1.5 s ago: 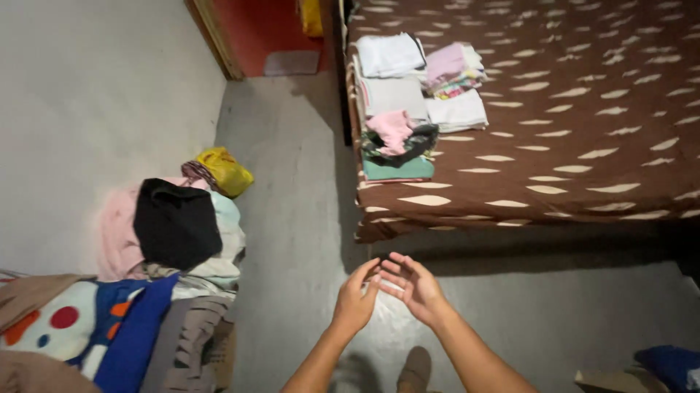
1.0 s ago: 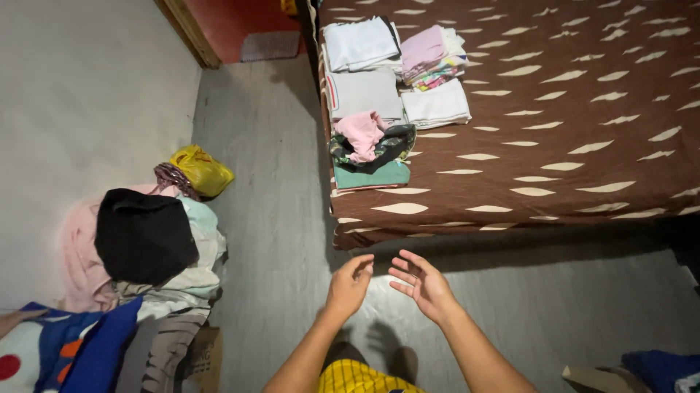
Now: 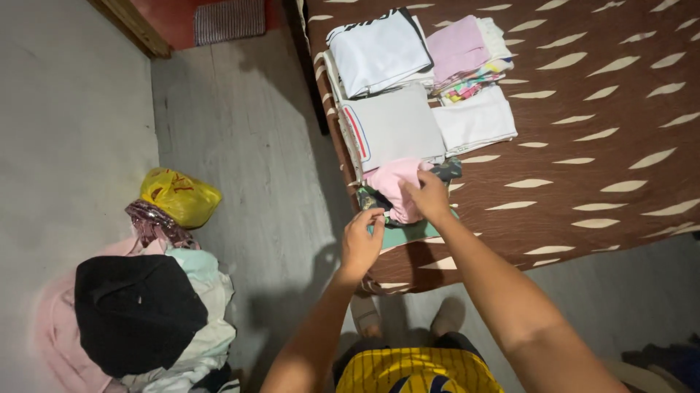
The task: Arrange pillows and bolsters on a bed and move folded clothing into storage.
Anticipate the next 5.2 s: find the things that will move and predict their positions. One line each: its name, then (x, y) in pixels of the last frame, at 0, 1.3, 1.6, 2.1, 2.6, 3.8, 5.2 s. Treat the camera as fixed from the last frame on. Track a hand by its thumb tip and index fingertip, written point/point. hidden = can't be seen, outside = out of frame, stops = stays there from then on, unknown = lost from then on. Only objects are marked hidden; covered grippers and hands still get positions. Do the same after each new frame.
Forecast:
small pink garment: (396, 186) (430, 222) (429, 223) (370, 241) (338, 246) (429, 201) (434, 205)
dark dinosaur-print shorts: (381, 203) (381, 203) (381, 203) (381, 203) (411, 199) (501, 222) (572, 209)
left hand: (381, 218)/(381, 211) (404, 233)/(402, 206) (399, 224)/(400, 225) (354, 246)/(360, 234) (321, 254)/(320, 238) (426, 211)/(420, 191) (556, 209)/(545, 180)
right hand: (402, 184)/(412, 175) (456, 205)/(421, 212) (472, 197)/(432, 203) (449, 200)/(451, 201) (438, 197)/(437, 195) (511, 215)/(514, 196) (563, 188)/(557, 173)

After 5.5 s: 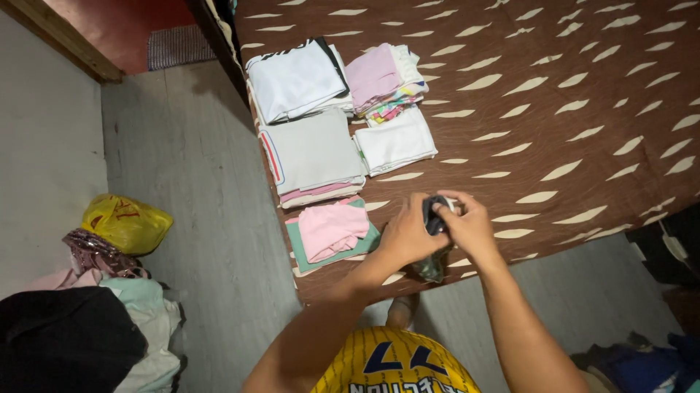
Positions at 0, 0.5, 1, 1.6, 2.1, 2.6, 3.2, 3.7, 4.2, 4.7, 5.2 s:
small pink garment: (332, 230) (332, 230) (332, 230) (332, 230) (332, 230) hidden hidden hidden hidden (351, 208) (353, 217)
dark dinosaur-print shorts: (434, 235) (413, 226) (377, 218) (403, 218) (357, 240) (327, 229) (314, 219) (321, 221) (335, 227) (334, 238) (330, 245)
folded green garment: (339, 251) (339, 251) (339, 251) (339, 251) (339, 251) (339, 251) (339, 251) (339, 251) (360, 216) (355, 215) (352, 227)
left hand: (449, 236)/(427, 194) (405, 204)/(392, 195) (377, 191)/(374, 186) (445, 240)/(433, 230) (347, 233)/(345, 227) (315, 230)/(311, 230) (313, 229)/(287, 213) (319, 226)/(292, 224) (324, 234)/(314, 231) (332, 254)/(324, 250) (325, 257)/(324, 248)
right hand: (437, 207)/(437, 195) (454, 210)/(449, 207) (419, 221)/(408, 218) (434, 225)/(425, 218) (402, 209)/(370, 220) (351, 221)/(346, 226) (332, 231)/(326, 209) (343, 228)/(340, 207) (383, 244)/(379, 254) (359, 243)/(343, 250) (354, 252)/(350, 251)

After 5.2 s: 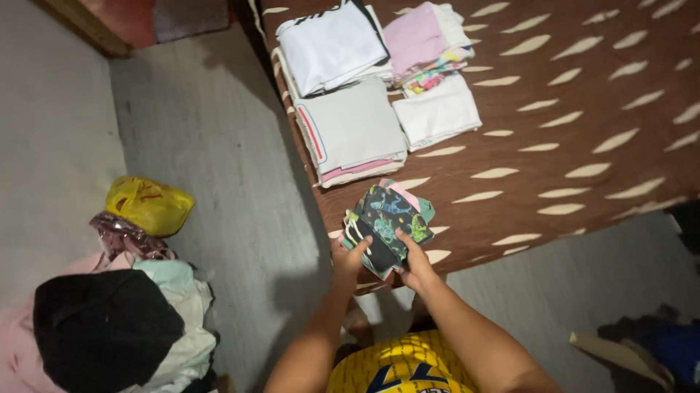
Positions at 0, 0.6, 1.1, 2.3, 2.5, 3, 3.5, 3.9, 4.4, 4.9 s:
small pink garment: (406, 196) (414, 223) (459, 296) outside outside outside outside outside outside outside
dark dinosaur-print shorts: (384, 227) (395, 258) (440, 340) outside outside outside outside outside outside outside
folded green garment: (424, 210) (431, 232) (468, 279) outside outside outside outside outside outside outside
left hand: (369, 238)/(366, 228) (370, 262)/(371, 256) (390, 270)/(410, 295) outside outside outside outside outside outside outside
right hand: (398, 232)/(391, 231) (404, 259)/(401, 250) (448, 333)/(443, 312) outside outside outside outside outside outside outside

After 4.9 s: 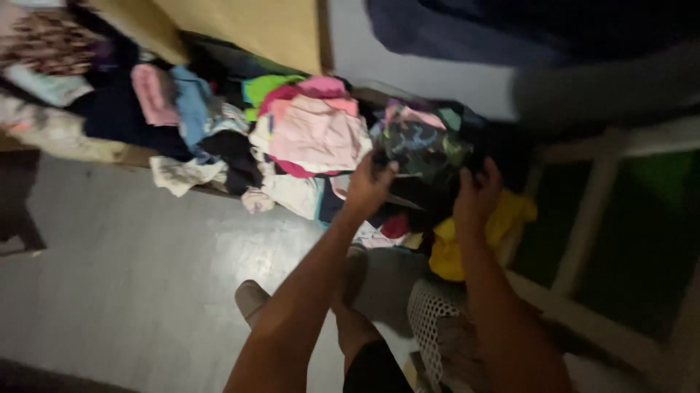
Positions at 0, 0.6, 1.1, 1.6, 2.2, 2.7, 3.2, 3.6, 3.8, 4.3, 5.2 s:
dark dinosaur-print shorts: (422, 155) (405, 146) stops
left hand: (395, 164)/(386, 150) (191, 330)/(211, 305) outside outside outside outside outside outside outside outside outside
right hand: (463, 169)/(488, 157) (266, 263)/(251, 252) outside outside outside outside outside outside outside outside outside

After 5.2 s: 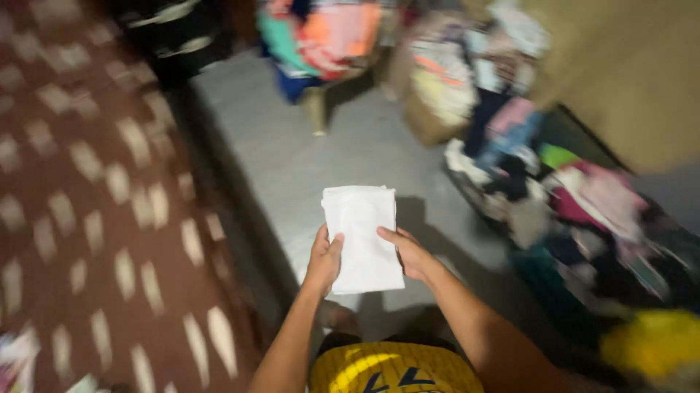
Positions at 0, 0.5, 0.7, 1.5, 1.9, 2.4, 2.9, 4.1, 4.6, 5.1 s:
small stack of folded white clothes: (362, 239) (547, 295) (575, 302) (672, 328) outside (699, 305) outside outside outside hidden
left hand: (342, 237)/(342, 224) (547, 273)/(537, 267) (595, 278)/(579, 277) (658, 304)/(653, 295) outside/(697, 278) outside outside (696, 262)/(693, 249) (494, 251)/(491, 233) (308, 276)/(308, 260)
right hand: (380, 232)/(371, 231) (566, 290)/(554, 280) (597, 299)/(588, 289) outside outside outside outside outside (556, 221)/(528, 211) (348, 224)/(330, 222)

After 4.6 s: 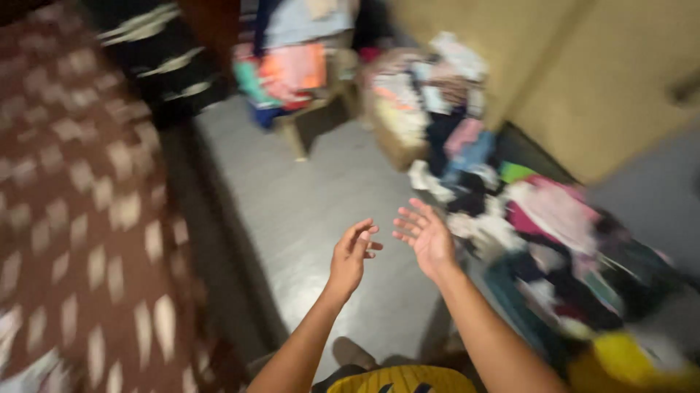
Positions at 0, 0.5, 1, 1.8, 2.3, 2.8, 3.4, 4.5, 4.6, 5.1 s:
lilac-topped stack of folded clothes: hidden outside outside outside outside outside outside (69, 272) (77, 265) (147, 224)
left hand: (366, 235)/(371, 221) (206, 256)/(212, 244) (123, 273)/(125, 265) outside outside outside outside (20, 297)/(43, 292) (17, 297)/(39, 288) (68, 246)/(110, 227)
right hand: (427, 209)/(412, 203) (244, 211)/(234, 212) (124, 217)/(119, 228) outside outside outside outside (51, 244)/(79, 254) (67, 241)/(88, 246) (134, 201)/(135, 199)

